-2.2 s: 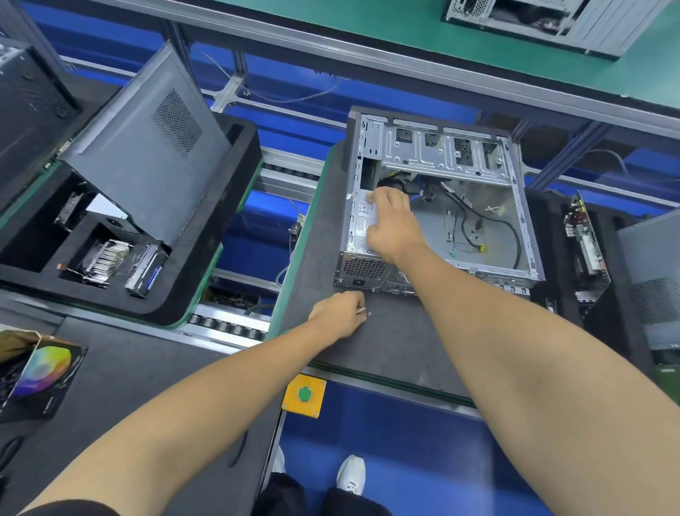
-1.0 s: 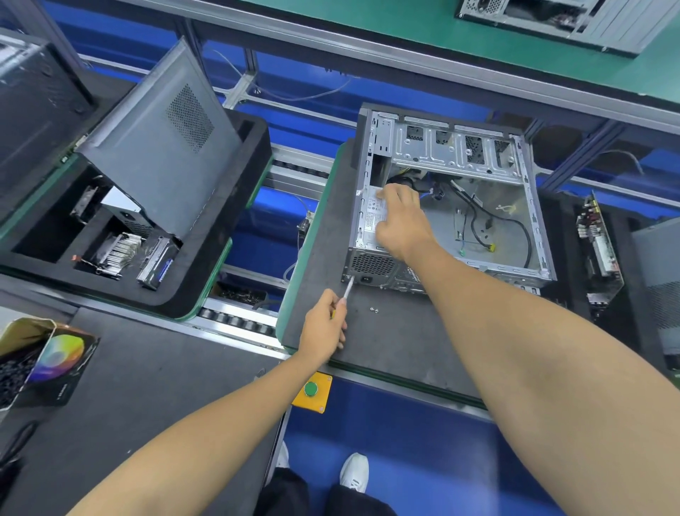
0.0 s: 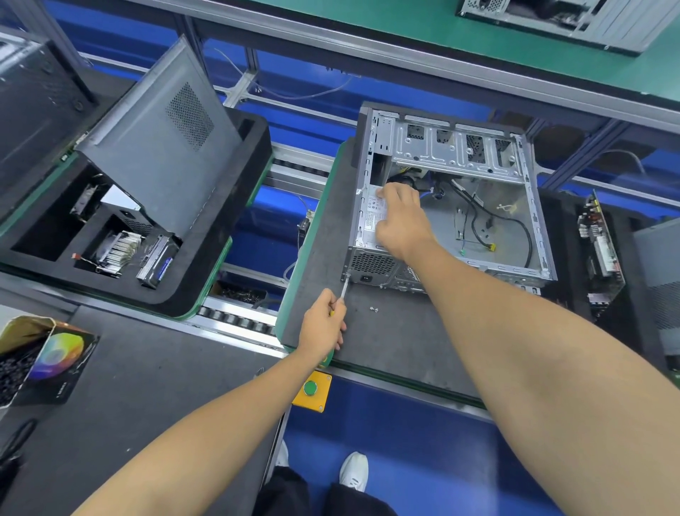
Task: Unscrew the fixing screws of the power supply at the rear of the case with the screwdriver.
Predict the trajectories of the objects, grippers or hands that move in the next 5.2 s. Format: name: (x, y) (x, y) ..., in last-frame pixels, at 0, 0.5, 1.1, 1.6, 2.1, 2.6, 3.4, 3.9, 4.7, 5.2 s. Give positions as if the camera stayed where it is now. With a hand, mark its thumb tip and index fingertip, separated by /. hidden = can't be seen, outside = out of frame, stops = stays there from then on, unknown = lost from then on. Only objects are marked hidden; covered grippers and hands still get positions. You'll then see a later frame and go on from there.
left hand: (340, 299)/(335, 313) (351, 314)/(335, 304) (350, 316)/(346, 305) (345, 307)/(342, 309) (342, 311)/(335, 314) (346, 302)/(344, 314) (348, 308)/(353, 323) (354, 311)/(333, 320) stops

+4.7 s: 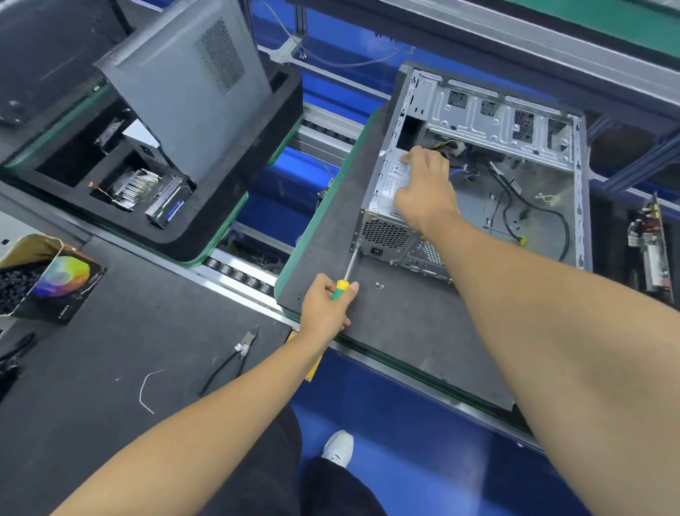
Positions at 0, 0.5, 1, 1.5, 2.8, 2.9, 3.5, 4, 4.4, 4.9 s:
left hand: (355, 282)/(334, 294) (358, 283)/(334, 290) (359, 284)/(334, 286) (354, 275)/(337, 288) (356, 278)/(329, 284) (358, 286)/(330, 288) (356, 276)/(338, 286) (356, 274)/(347, 289) (344, 273)/(350, 296) (346, 276)/(347, 296)

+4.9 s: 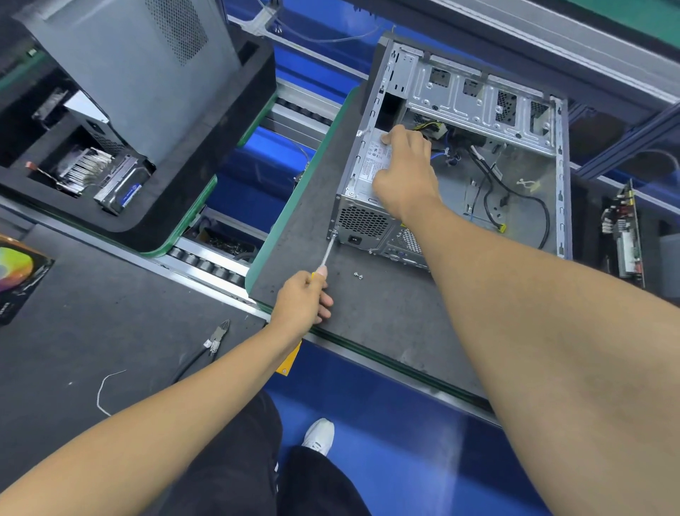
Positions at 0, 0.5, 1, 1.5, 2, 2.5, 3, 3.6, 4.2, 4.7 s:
green and yellow screwdriver: (318, 276) (318, 276) (317, 287) (314, 284) (310, 284) (305, 285) (300, 285) (299, 271) (297, 253) (333, 276)
left hand: (322, 266)/(323, 287) (318, 265)/(320, 287) (338, 243)/(328, 243) (327, 237)/(336, 246) (329, 234)/(331, 245) (339, 239)/(338, 250) (360, 269)/(345, 276) (342, 211)/(348, 228) (304, 235)/(304, 243) (352, 284)/(338, 272)
right hand: (394, 183)/(382, 148) (394, 183)/(382, 148) (394, 184)/(383, 148) (394, 183)/(383, 147) (394, 183)/(382, 147) (395, 181)/(382, 147) (394, 181)/(382, 146) (391, 166)/(388, 142) (365, 274)/(360, 251) (363, 290)/(374, 255)

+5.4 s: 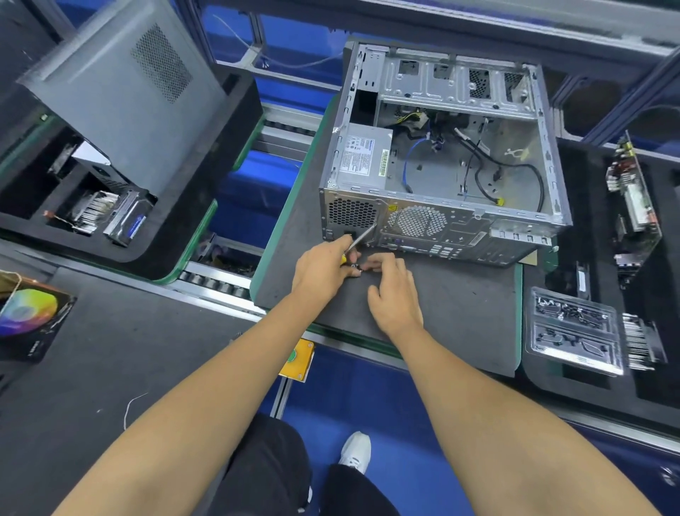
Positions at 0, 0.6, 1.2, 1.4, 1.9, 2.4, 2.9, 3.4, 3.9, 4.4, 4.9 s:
green and yellow screwdriver: (344, 256) (341, 262) (367, 272) (425, 279) (558, 311) (518, 292) (387, 283) (378, 288) (376, 287) (377, 286) (376, 321)
open computer case: (444, 157) (444, 157) (444, 157) (444, 157) (444, 157) (444, 157) (444, 157) (444, 157) (444, 157) (454, 160) (445, 185)
small silver screws: (359, 267) (375, 275) (393, 283) (451, 297) hidden hidden hidden hidden hidden hidden hidden
left hand: (358, 272)/(349, 260) (343, 273)/(344, 266) (381, 288)/(378, 278) (434, 300)/(436, 288) (550, 329)/(568, 322) (549, 297)/(531, 299) (384, 262)/(396, 273) (360, 201)/(353, 176) (394, 162)/(388, 155) (423, 226)/(405, 201) (428, 248)/(400, 231)
right hand: (377, 289)/(369, 264) (356, 290)/(358, 278) (388, 290)/(398, 288) (453, 298)/(461, 296) (583, 329)/(590, 329) (575, 307)/(576, 306) (378, 301)/(403, 296) (382, 304)/(391, 306) (377, 299)/(388, 302) (380, 301)/(389, 302) (380, 337)/(390, 341)

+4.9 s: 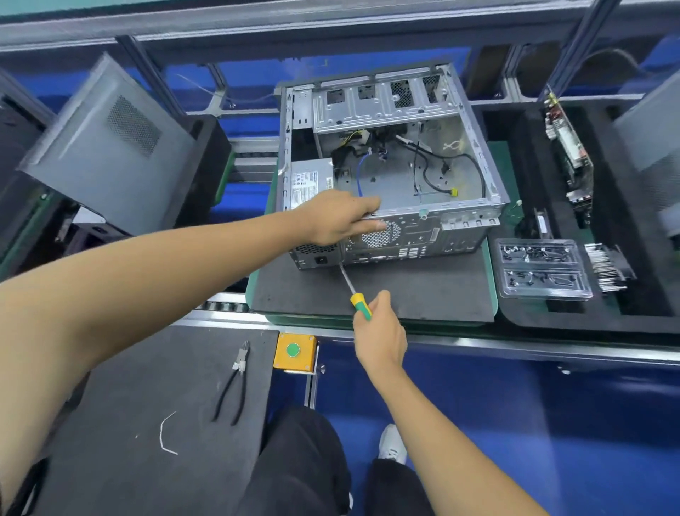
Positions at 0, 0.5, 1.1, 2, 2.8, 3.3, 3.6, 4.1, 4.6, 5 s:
green and yellow screwdriver: (358, 300) (354, 340) (350, 340) stops
open computer case: (387, 168) (390, 192) stops
left hand: (381, 223)/(356, 216) (381, 254)/(356, 244) (382, 253)/(356, 245) (381, 254)/(356, 245) (339, 286)/(326, 281) (343, 315)/(347, 325) (345, 316)/(349, 324) (348, 314)/(352, 323) (344, 317)/(360, 328) (342, 314)/(363, 323)
right hand: (366, 313)/(373, 314) (357, 356)/(360, 354) (351, 350)/(350, 353) (333, 355)/(349, 359) (339, 367)/(353, 358) (341, 365)/(337, 356) (339, 371)/(345, 369) (343, 372)/(351, 373) (338, 378)/(339, 376) (340, 374)/(340, 371)

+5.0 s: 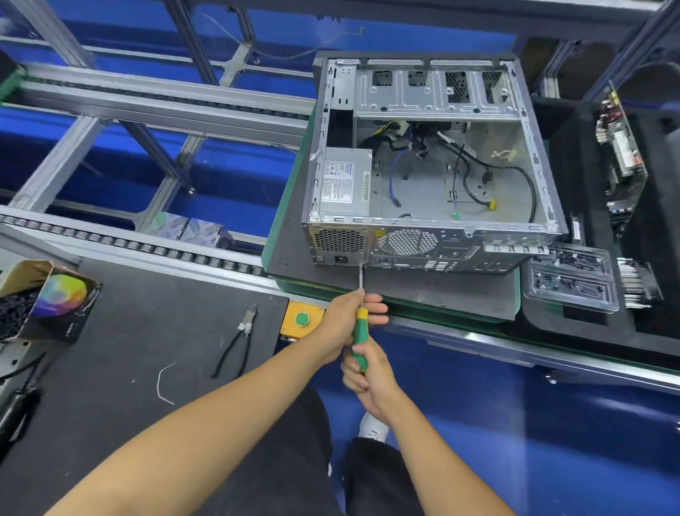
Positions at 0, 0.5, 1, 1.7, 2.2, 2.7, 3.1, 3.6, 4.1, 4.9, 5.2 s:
left hand: (360, 289)/(381, 302) (364, 289)/(378, 301) (360, 291)/(374, 301) (360, 291)/(375, 306) (363, 291)/(375, 303) (364, 289)/(372, 303) (366, 292)/(371, 301) (368, 290)/(366, 307) (365, 287)/(371, 301) stops
right hand: (352, 349)/(350, 346) (358, 343)/(361, 355) (349, 343)/(348, 350) (346, 342)/(347, 347) (347, 341)/(347, 344) (346, 338)/(345, 347) (350, 335)/(345, 345) (348, 331)/(346, 346) (349, 333)/(345, 345) (350, 331)/(337, 342) (357, 334)/(345, 347)

